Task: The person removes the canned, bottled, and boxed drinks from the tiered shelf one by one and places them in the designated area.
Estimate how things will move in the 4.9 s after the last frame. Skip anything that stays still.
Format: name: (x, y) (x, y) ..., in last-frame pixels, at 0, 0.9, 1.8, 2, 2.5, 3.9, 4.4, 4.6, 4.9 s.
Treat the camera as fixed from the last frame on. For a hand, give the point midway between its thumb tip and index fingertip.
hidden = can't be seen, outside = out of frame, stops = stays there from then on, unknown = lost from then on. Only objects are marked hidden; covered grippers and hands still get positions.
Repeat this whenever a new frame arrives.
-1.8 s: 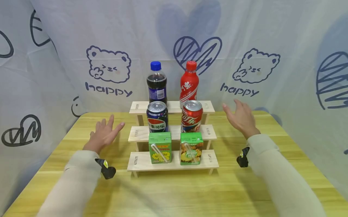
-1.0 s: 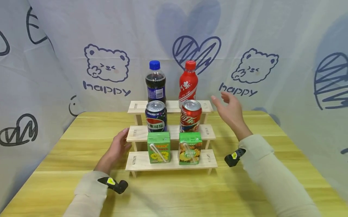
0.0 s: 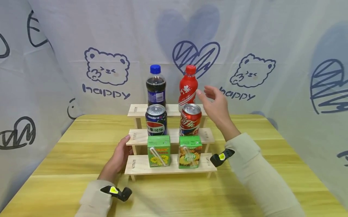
red plastic bottle with red cap: (188, 90) (188, 89) (203, 91) (207, 91) (220, 92) (234, 126) (233, 130) stops
right hand: (198, 89) (187, 83) (201, 84) (204, 84) (218, 84) (231, 118) (230, 122) stops

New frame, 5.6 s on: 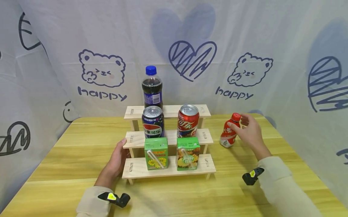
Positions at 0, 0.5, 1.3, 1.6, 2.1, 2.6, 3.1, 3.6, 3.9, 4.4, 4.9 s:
cola bottle with blue cap: (152, 91) (152, 91) (152, 91) (152, 91) (152, 91) (152, 91) (153, 90) (155, 90) (157, 90) (163, 90) (171, 90)
right hand: (231, 117) (230, 106) (195, 90) (183, 88) (170, 83) (156, 81) (151, 83) (153, 83) (155, 83) (161, 83) (168, 83)

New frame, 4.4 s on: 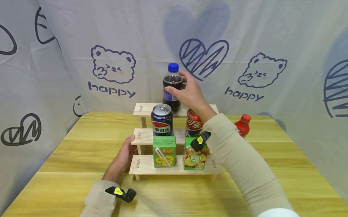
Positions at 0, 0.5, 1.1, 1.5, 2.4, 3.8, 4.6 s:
cola bottle with blue cap: (172, 88) (180, 89) (189, 89) (196, 89) (209, 90) (241, 91) (266, 98)
right hand: (171, 81) (178, 81) (188, 81) (194, 82) (207, 83) (240, 82) (264, 88)

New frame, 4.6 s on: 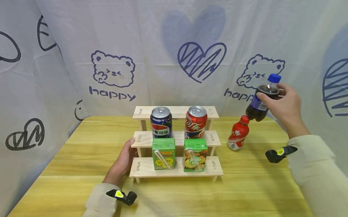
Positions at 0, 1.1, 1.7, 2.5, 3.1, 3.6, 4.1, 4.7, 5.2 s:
cola bottle with blue cap: (264, 98) (271, 126) (269, 131) (264, 136) stops
right hand: (262, 89) (269, 116) (266, 123) (262, 128) (262, 130) (266, 132) (243, 129) (204, 121) (197, 117)

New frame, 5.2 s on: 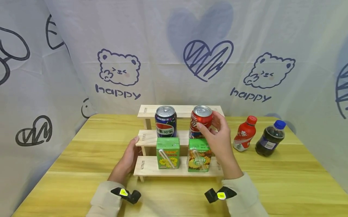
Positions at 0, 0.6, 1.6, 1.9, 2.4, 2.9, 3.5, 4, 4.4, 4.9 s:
red cola can: (201, 123) (202, 123) (226, 128) (238, 131) (248, 140) (246, 148) (245, 151) stops
right hand: (202, 116) (201, 116) (226, 120) (238, 123) (249, 132) (247, 140) (245, 143) (244, 144) (245, 142) (250, 134)

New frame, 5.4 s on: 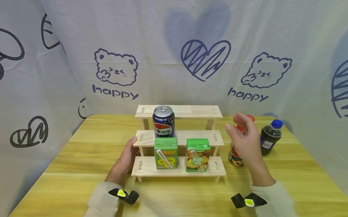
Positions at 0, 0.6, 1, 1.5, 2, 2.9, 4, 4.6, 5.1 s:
blue Pepsi can: (164, 122) (164, 122) (164, 122) (164, 122) (164, 122) (182, 125) (215, 127) (241, 123) (264, 125)
right hand: (228, 118) (194, 108) (180, 110) (167, 113) (161, 117) (178, 118) (211, 119) (239, 114) (263, 116)

